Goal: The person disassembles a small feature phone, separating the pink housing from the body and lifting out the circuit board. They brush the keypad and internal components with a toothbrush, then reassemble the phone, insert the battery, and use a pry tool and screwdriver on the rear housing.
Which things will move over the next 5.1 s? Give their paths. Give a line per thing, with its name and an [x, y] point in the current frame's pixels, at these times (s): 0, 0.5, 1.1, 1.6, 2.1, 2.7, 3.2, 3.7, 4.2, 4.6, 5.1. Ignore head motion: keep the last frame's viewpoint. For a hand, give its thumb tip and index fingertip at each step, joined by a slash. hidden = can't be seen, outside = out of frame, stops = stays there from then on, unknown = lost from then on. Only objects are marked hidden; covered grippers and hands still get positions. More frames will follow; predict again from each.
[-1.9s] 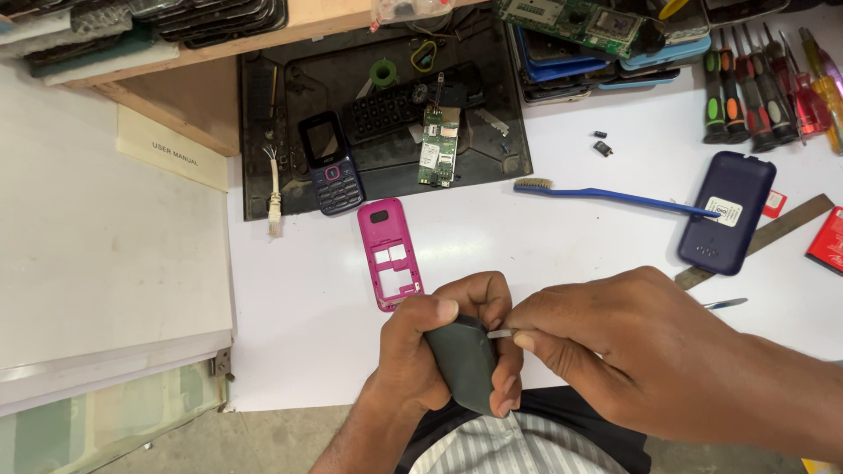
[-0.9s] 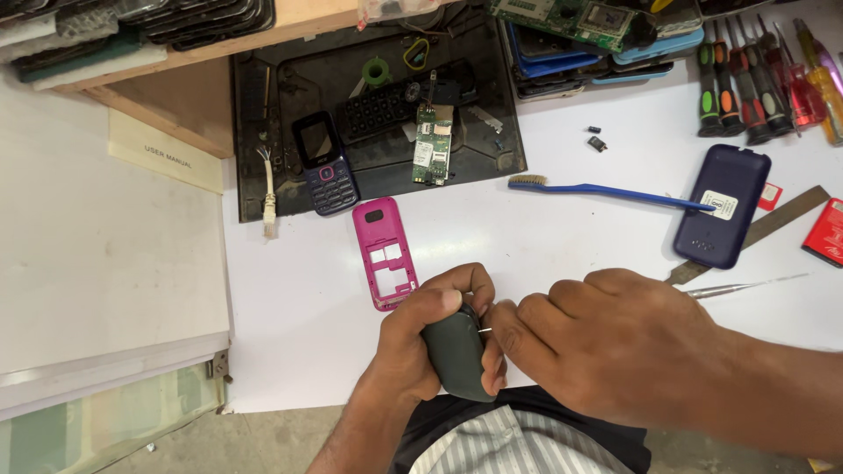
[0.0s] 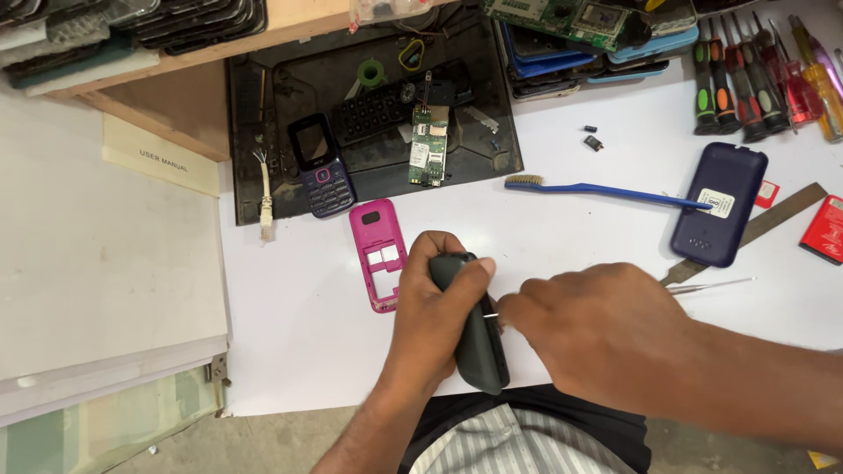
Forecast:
black feature phone body: [493, 329] [477, 278] [505, 301] [498, 291] [448, 247] [487, 254] [512, 251] [514, 257] [492, 257] [484, 290] [499, 290]
dark green phone back cover: [470, 327] [460, 299] [553, 207] hidden hidden hidden hidden hidden hidden hidden hidden
metal pry tool: [493, 316] [532, 322] [633, 330] [825, 54] [782, 113] [686, 84] [658, 125] stops
black phone battery: hidden [468, 267] [496, 290] [496, 291] [447, 263] [481, 278] [511, 277] [514, 280] [566, 248] [652, 131] [642, 147]
left hand: [487, 261]/[463, 252] [432, 224]/[436, 220] [469, 244]/[487, 229] [475, 260]/[470, 234] [461, 281]/[459, 244] [435, 244]/[500, 239] [468, 245]/[519, 221] [479, 261]/[512, 225] [461, 258]/[499, 240] [499, 284]/[488, 272] [501, 303]/[471, 248]
right hand: [545, 334]/[514, 313] [488, 348]/[513, 289] [611, 223]/[613, 233] outside outside/[788, 60] [682, 135]/[690, 108] [550, 271]/[530, 245] [542, 276]/[529, 246] [592, 250]/[597, 216] [665, 147]/[668, 139] [684, 155]/[687, 137]

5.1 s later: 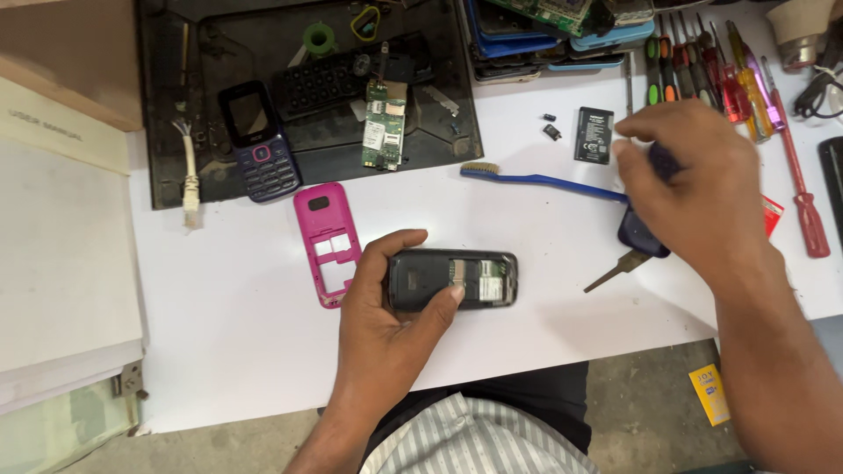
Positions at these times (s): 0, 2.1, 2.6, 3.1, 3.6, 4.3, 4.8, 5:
black feature phone body: [452, 279] [480, 257] stops
purple precision screwdriver: [763, 90] hidden [551, 278] [527, 283] [517, 277] [508, 270] [504, 275] [498, 279]
left hand: [454, 293]/[423, 236] [462, 300]/[439, 233] [471, 290]/[450, 226] [472, 290]/[455, 227] stops

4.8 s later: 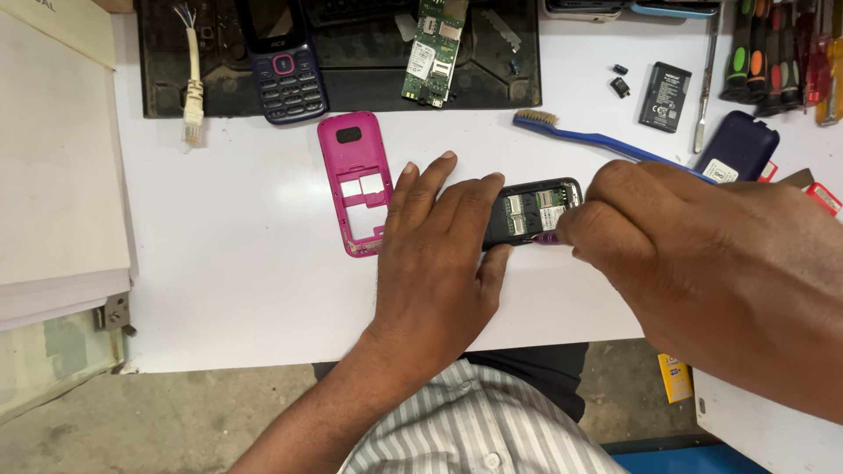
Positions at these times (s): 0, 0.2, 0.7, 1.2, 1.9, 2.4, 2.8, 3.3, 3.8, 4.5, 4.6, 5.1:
purple precision screwdriver: [548, 238] [545, 242] [547, 240] [546, 239] [550, 235] [547, 238] [547, 241] [554, 235] [550, 239] [559, 237] [586, 230] [683, 192]
pink phone housing: [357, 183] [357, 183] [357, 183] [357, 183] [357, 183] [357, 183] [328, 168] [327, 188] stops
left hand: [501, 252]/[496, 178] [501, 251]/[496, 177] [501, 252]/[495, 179] [500, 251]/[494, 180] [499, 252]/[492, 182] [503, 254]/[481, 179] [480, 260]/[403, 173] [499, 257]/[485, 179] [495, 251]/[486, 182] [495, 248]/[481, 177] [492, 247]/[483, 175] [459, 251]/[481, 228]
right hand: [619, 271]/[584, 231] [602, 284]/[571, 241] [630, 279]/[583, 243] [583, 272]/[566, 207] [584, 262]/[598, 225] [563, 278]/[560, 214] [596, 268]/[551, 203] [577, 258]/[563, 200] [594, 264]/[580, 235] [618, 258]/[589, 223] [630, 256]/[623, 220] [735, 210]/[737, 210]

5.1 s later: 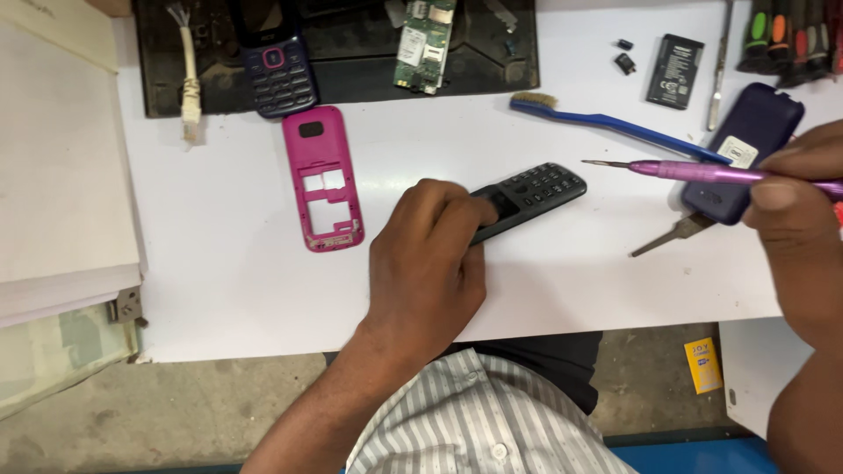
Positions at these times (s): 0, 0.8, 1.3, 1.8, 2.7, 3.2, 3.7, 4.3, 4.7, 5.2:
black feature phone body: [516, 201] [524, 262] [518, 252] stops
purple precision screwdriver: [705, 172] [702, 160] [668, 215] [589, 227] [533, 232] [539, 229] [557, 224] [561, 224] [542, 228] [544, 227]
left hand: [463, 240]/[484, 216] [504, 286]/[490, 232] [501, 297]/[480, 216] [506, 294]/[488, 233] [516, 295]/[495, 237] stops
right hand: [763, 190]/[765, 190] [790, 171]/[779, 182] [653, 213]/[685, 184] [581, 237]/[601, 187] [610, 297]/[580, 248] [618, 283]/[593, 238] [579, 272]/[593, 230] [577, 275]/[592, 201] [620, 281]/[567, 231] [625, 273]/[576, 228]

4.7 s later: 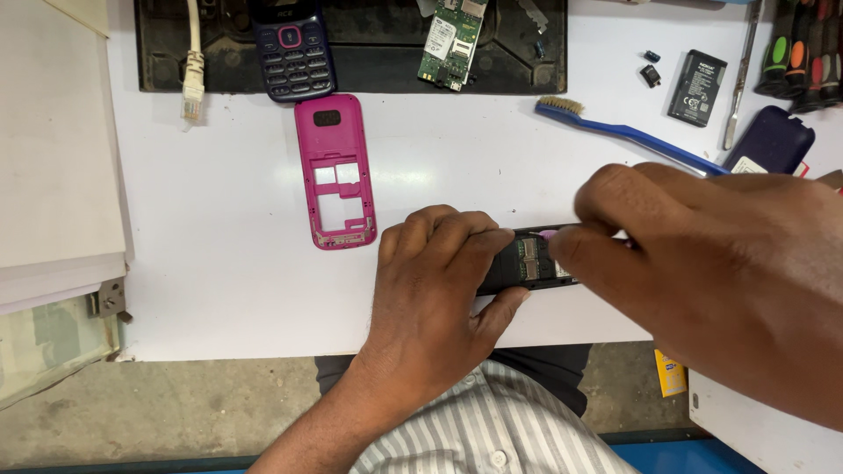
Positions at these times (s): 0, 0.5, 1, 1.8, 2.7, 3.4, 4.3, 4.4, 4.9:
black feature phone body: [528, 259] [528, 259] [531, 259] [527, 259] [535, 239] [484, 206] [437, 183] [435, 188] [459, 204]
purple precision screwdriver: [549, 234] [552, 233] [569, 231] [573, 242] [683, 146] [716, 128] [532, 228] [522, 235] [601, 78]
left hand: [520, 300]/[501, 238] [519, 299]/[500, 239] [519, 300]/[501, 241] [518, 300]/[501, 238] [511, 275]/[494, 242] [459, 193]/[451, 187] [393, 178]/[464, 200] [397, 189]/[465, 209] [421, 209]/[495, 216]
right hand: [625, 292]/[575, 239] [631, 285]/[585, 236] [603, 266]/[641, 240] [636, 292]/[568, 248] [729, 183]/[710, 166] [729, 188]/[721, 191] [515, 228]/[514, 207] [515, 231]/[507, 210] [567, 90]/[583, 82]

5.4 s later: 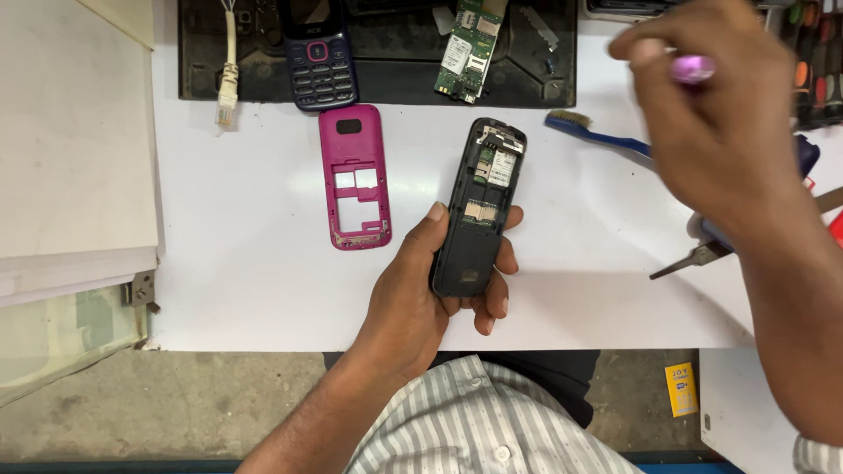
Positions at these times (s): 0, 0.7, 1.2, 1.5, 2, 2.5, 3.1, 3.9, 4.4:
black feature phone body: [478, 208] [509, 208] [490, 189] [487, 212] [511, 243] [513, 242] [511, 240] [508, 236] [538, 235]
purple precision screwdriver: [692, 68] [742, 221] [730, 182] [747, 178] [705, 194] [653, 187] [639, 197] [603, 203] [581, 203]
left hand: [433, 208]/[512, 217] [516, 251]/[477, 176] [487, 221]/[462, 181] [482, 218]/[490, 237] [512, 289]/[484, 212] [531, 280]/[513, 206] [528, 276]/[519, 212] [537, 271]/[536, 219] [542, 261]/[547, 214]
right hand: [640, 53]/[626, 66] outside/[748, 199] [819, 160]/[750, 178] [728, 176]/[766, 162] [674, 199]/[742, 158] [621, 185]/[676, 157] [590, 205]/[651, 165] [628, 216]/[640, 189] [626, 213]/[673, 191]

